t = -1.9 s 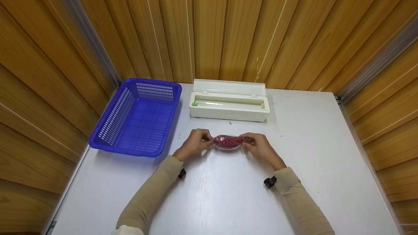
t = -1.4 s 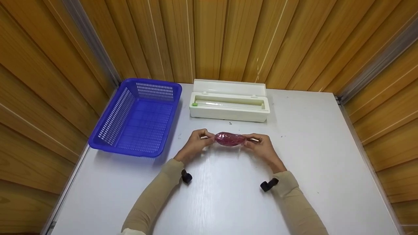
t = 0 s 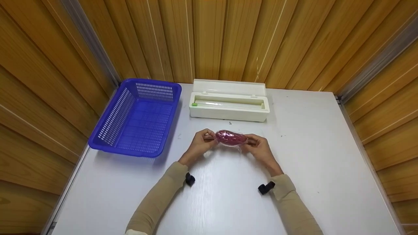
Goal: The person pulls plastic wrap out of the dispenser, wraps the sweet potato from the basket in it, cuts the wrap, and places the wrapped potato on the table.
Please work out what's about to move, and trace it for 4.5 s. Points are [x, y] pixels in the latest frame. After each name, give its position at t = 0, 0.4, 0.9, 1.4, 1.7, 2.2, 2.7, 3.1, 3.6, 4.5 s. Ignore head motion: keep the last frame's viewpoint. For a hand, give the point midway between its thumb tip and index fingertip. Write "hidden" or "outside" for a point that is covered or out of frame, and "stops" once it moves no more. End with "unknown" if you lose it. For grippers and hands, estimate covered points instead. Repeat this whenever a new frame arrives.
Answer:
left hand: [220, 142] [219, 142] [225, 137] [225, 134] stops
right hand: [245, 143] [244, 143] [244, 137] stops

